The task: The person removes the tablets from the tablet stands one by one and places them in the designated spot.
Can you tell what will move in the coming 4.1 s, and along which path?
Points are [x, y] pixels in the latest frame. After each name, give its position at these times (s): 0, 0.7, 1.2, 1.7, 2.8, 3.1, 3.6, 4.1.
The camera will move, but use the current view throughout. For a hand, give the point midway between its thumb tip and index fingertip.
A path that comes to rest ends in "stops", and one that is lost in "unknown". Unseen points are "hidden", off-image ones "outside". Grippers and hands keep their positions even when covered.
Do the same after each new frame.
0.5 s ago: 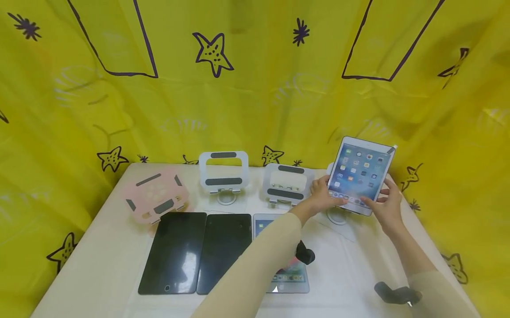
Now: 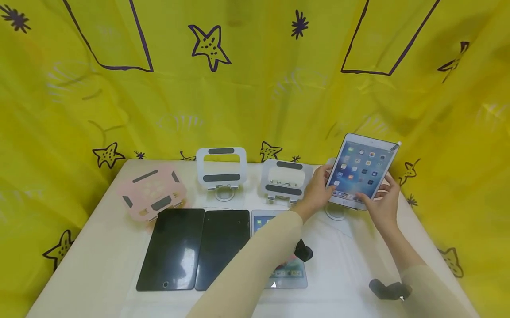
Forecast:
white tablet with blue screen: [361, 170] [351, 176] [349, 184] [345, 197] [328, 230] [325, 239] [325, 247] [329, 243]
left hand: [339, 176] [330, 178] [330, 187] [326, 198] [313, 234] [312, 241] [312, 249] [315, 247]
right hand: [378, 183] [371, 185] [373, 193] [367, 202] [351, 234] [348, 242] [346, 249] [350, 245]

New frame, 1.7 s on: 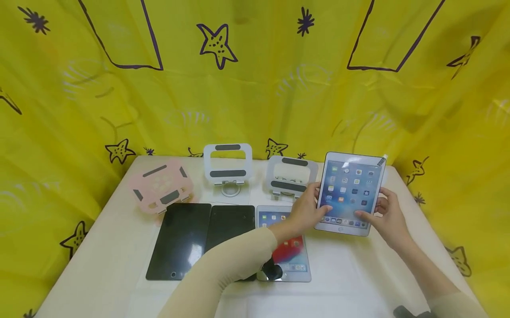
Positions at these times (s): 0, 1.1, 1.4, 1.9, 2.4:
white tablet with blue screen: [350, 193] [332, 227] [329, 235] [330, 243] [333, 240]
left hand: [331, 195] [318, 230] [316, 237] [316, 245] [320, 244]
right hand: [372, 199] [356, 231] [353, 239] [351, 246] [355, 242]

